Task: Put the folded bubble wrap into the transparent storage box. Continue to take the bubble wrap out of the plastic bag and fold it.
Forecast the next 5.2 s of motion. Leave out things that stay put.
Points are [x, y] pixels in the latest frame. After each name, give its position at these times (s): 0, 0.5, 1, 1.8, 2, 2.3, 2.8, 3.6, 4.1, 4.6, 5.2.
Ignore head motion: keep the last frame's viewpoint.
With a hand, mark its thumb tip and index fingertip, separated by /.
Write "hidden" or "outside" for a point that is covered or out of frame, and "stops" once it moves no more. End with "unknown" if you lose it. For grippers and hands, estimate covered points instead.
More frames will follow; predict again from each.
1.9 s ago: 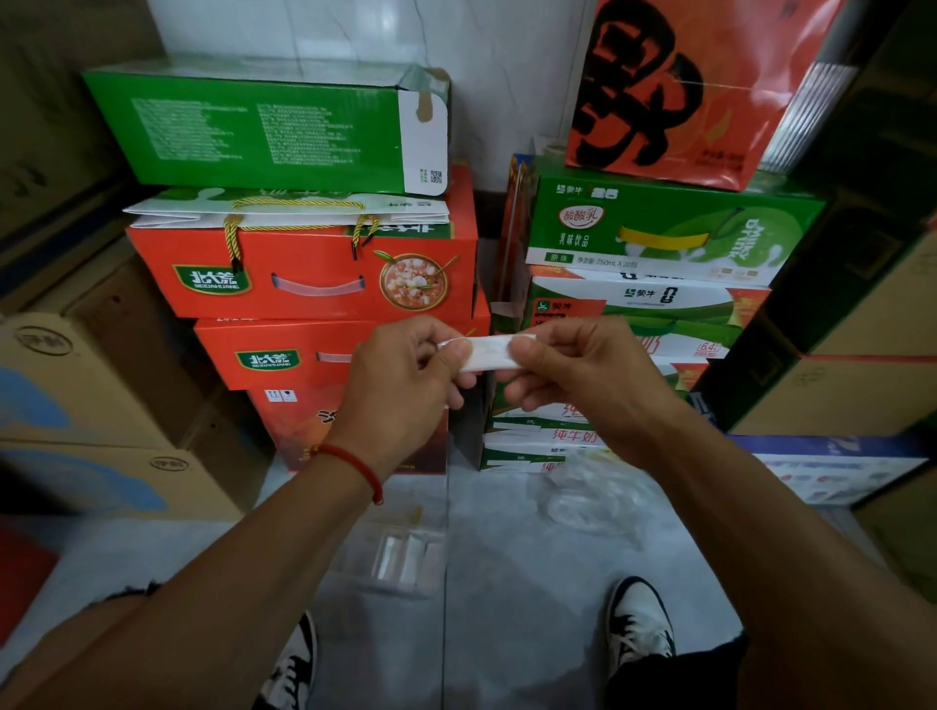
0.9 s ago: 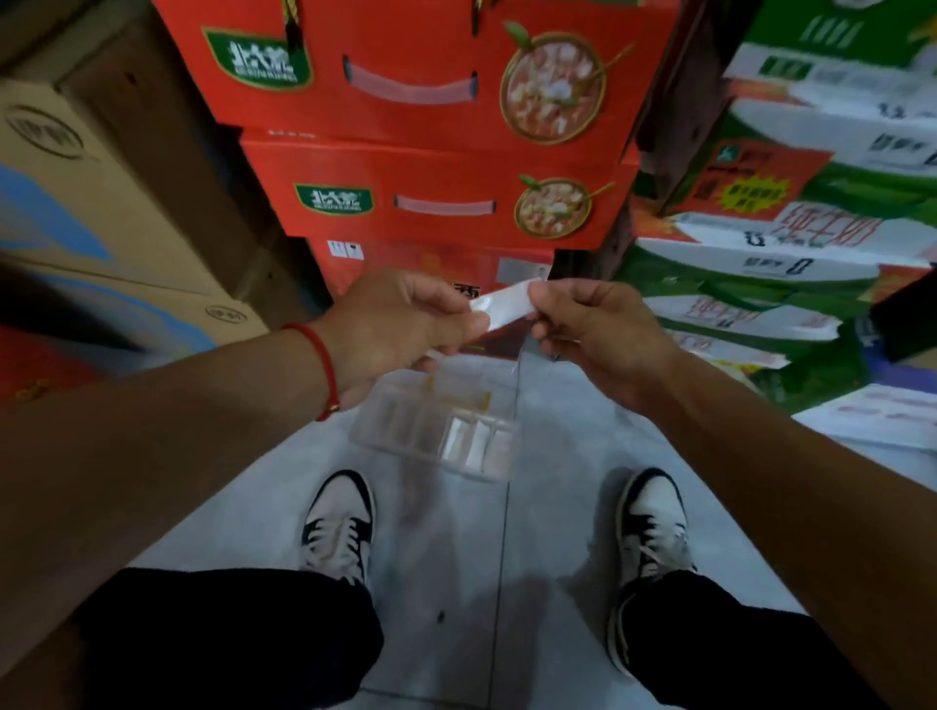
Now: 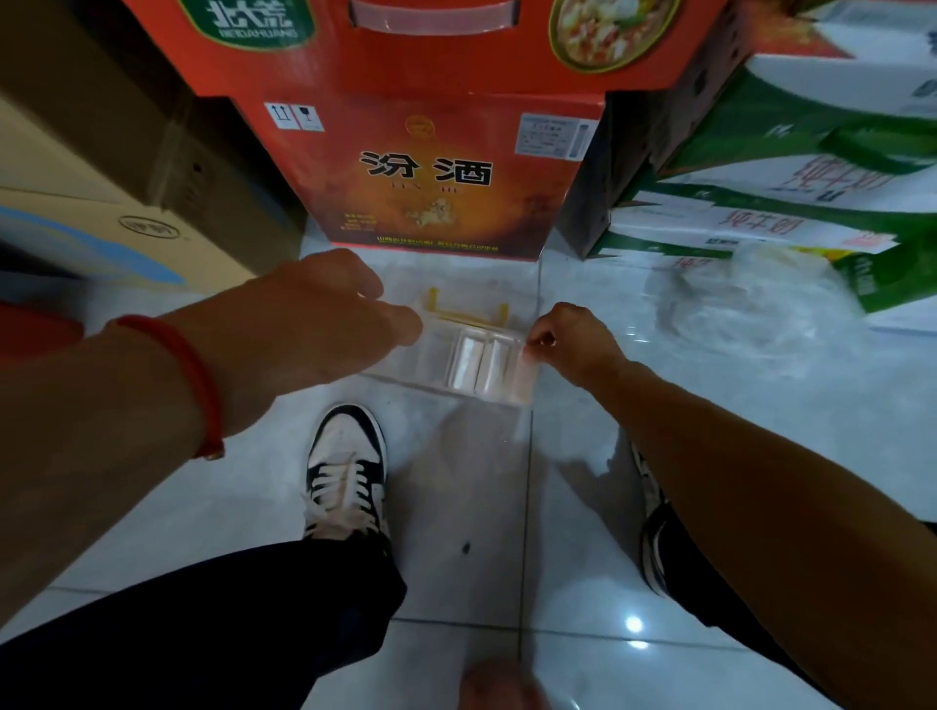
thin translucent plastic bag: [773, 293] [773, 293] [773, 293] [773, 293] [773, 293] [773, 293] [773, 293] outside [877, 169] [785, 245] [729, 110]
left hand: [423, 311]/[390, 285] [439, 312]/[412, 285] [450, 311]/[421, 312] [465, 308]/[445, 303] [463, 304]/[440, 296] [510, 305]/[490, 265] [687, 297]/[680, 242] outside unknown
right hand: [529, 352]/[532, 345] [527, 350]/[533, 346] [526, 386]/[536, 354] [515, 390]/[525, 341] [516, 386]/[525, 338] [583, 413]/[585, 392] [755, 325]/[760, 307] unknown

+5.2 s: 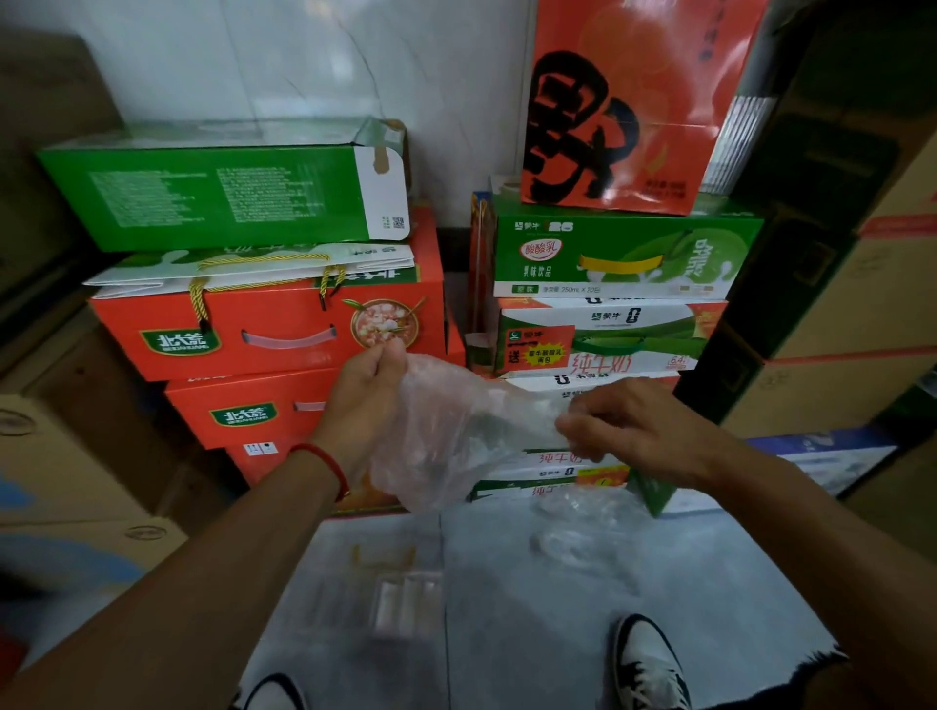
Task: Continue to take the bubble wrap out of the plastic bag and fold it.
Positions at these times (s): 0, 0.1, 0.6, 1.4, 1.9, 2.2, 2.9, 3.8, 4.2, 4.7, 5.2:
thin translucent plastic bag: [454, 427] [464, 430] [460, 406] [434, 384] [432, 385] [433, 385] [426, 403] [431, 377] [436, 380] [448, 380] [454, 383]
left hand: [399, 333]/[407, 382] [414, 326]/[417, 378] [405, 353]/[413, 351] [337, 318]/[346, 339] [342, 316]/[353, 338] [347, 321]/[358, 345] [345, 326]/[356, 345] [333, 307]/[341, 333] [339, 322]/[349, 346] [359, 314]/[366, 336] [362, 312]/[368, 338]
right hand: [553, 418]/[578, 454] [562, 397]/[588, 457] [614, 408]/[611, 440] [595, 375]/[599, 398] [583, 386]/[605, 413] [598, 348]/[601, 339] [556, 406]/[594, 453] [603, 368]/[596, 375] [616, 363]/[618, 369] [628, 365]/[621, 367] [627, 361]/[622, 363]

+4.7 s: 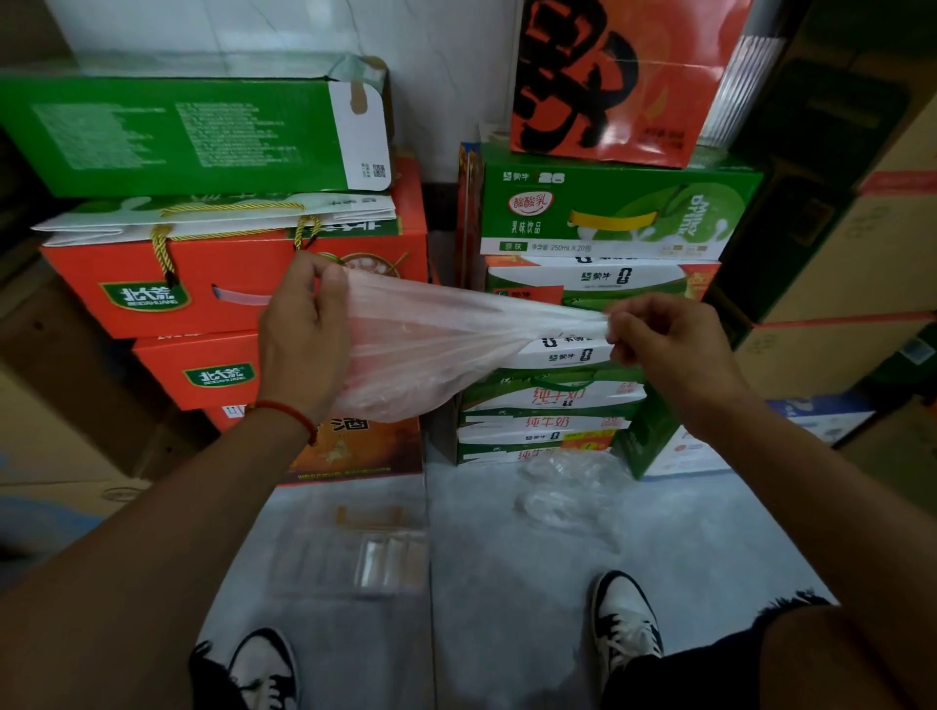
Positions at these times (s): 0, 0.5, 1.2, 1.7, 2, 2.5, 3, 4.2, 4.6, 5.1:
thin translucent plastic bag: [432, 340] [437, 343] [480, 395] [463, 395] [477, 432] [482, 463] [427, 421] [415, 394] [417, 396] [416, 387]
left hand: [334, 264]/[343, 289] [337, 261]/[345, 290] [430, 346]/[420, 311] [385, 326]/[372, 299] [452, 365]/[447, 380] [475, 376]/[479, 358] [393, 318]/[397, 330] [319, 289]/[327, 311] [312, 279]/[327, 303] [309, 276]/[322, 302]
right hand: [617, 323]/[609, 325] [616, 319]/[611, 321] [491, 343]/[497, 305] [483, 363]/[482, 348] [490, 350]/[487, 349] [474, 349]/[471, 365] [509, 377]/[503, 353] [534, 375]/[568, 423] [532, 388]/[543, 426] [551, 368]/[566, 412]

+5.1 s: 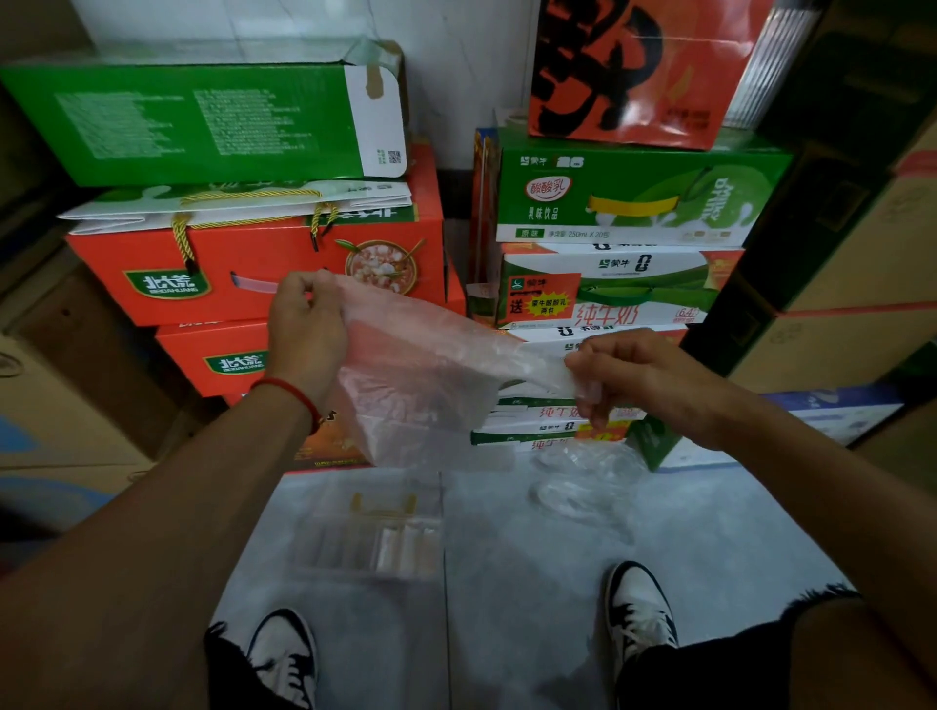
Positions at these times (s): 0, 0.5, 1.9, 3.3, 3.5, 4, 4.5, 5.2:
thin translucent plastic bag: [432, 373] [443, 362] [473, 405] [508, 333] [508, 344] [501, 374] [498, 447] [483, 355]
left hand: [326, 263]/[338, 288] [343, 263]/[349, 297] [420, 258]/[414, 291] [427, 319]/[426, 290] [435, 331]/[434, 300] [430, 360]/[431, 359] [490, 409]/[489, 417] [446, 338]/[458, 349]
right hand: [568, 355]/[583, 399] [588, 346]/[584, 349] [493, 324]/[517, 368] [590, 301]/[583, 289] [578, 321]/[578, 302] [567, 353]/[574, 347] [537, 360]/[533, 371] [538, 362]/[530, 352]

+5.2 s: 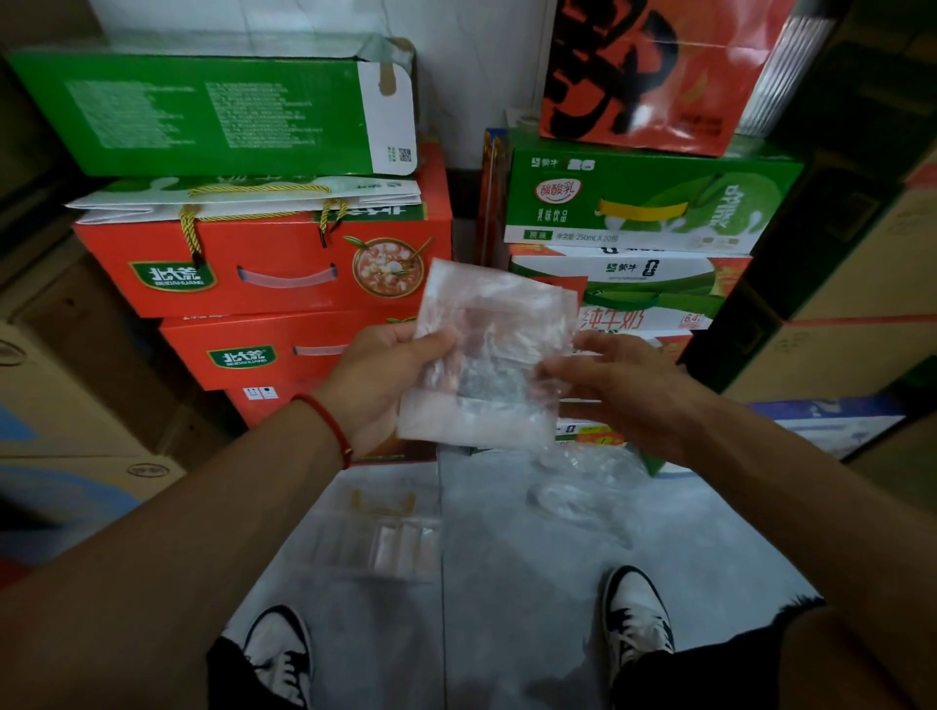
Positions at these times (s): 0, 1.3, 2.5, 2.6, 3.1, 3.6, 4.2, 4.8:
thin translucent plastic bag: [490, 356] [524, 429] [540, 412] [538, 412] [536, 380] [529, 355] [513, 327] [523, 355]
left hand: [453, 338]/[466, 350] [480, 380]/[482, 384] [481, 343]/[488, 354] [476, 340]/[483, 351] [479, 322]/[484, 325] [499, 372]/[494, 374] [474, 345]/[484, 333] [470, 330]/[487, 296]
right hand: [545, 364]/[537, 354] [510, 385]/[511, 360] [541, 322]/[538, 336] [553, 314]/[550, 332] [511, 358]/[508, 329] [515, 365]/[511, 348] [549, 342]/[530, 330] [521, 350]/[526, 310]

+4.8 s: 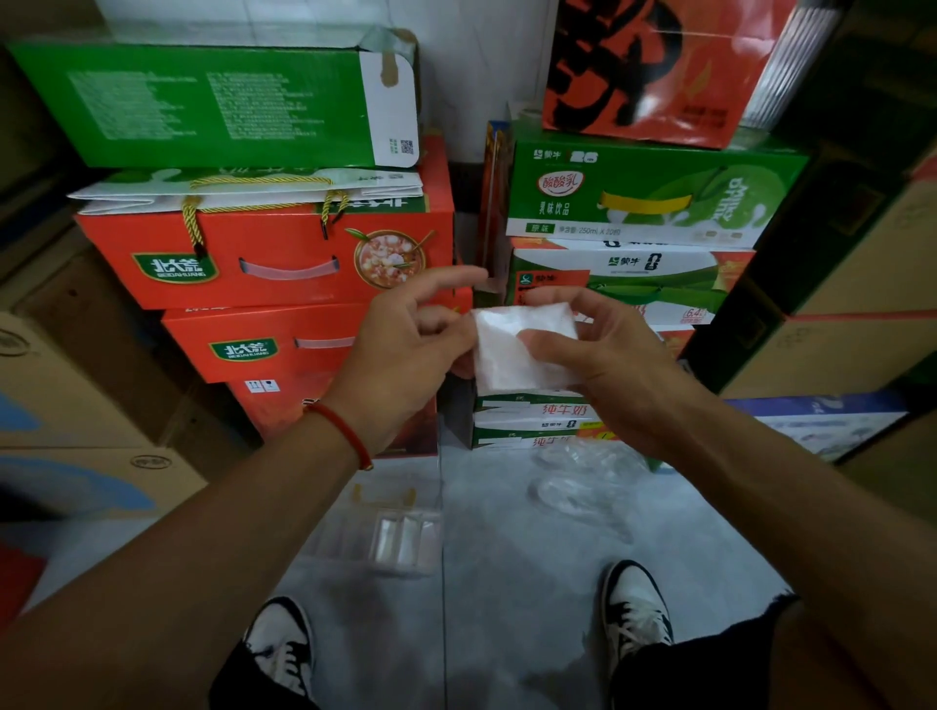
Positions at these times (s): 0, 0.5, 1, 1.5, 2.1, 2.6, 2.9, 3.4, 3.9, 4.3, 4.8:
thin translucent plastic bag: [524, 347] [533, 339] [496, 336] [478, 322] [473, 323] [462, 330] [466, 333] [475, 323] [474, 329] [477, 326] [490, 330]
left hand: [471, 322]/[489, 287] [491, 362]/[505, 353] [453, 285]/[461, 327] [437, 275]/[445, 320] [414, 273]/[464, 308] [423, 273]/[434, 317] [420, 270]/[429, 320] [421, 273]/[450, 315] [426, 290]/[442, 314] [437, 291]/[461, 302] [476, 286]/[493, 312]
right hand: [522, 343]/[527, 302] [518, 342]/[539, 288] [492, 297]/[501, 294] [490, 266]/[495, 330] [463, 290]/[466, 293] [463, 271]/[484, 338] [487, 264]/[493, 340] [465, 287]/[462, 291] [482, 289]/[470, 293] [489, 276]/[463, 285] [510, 280]/[495, 280]

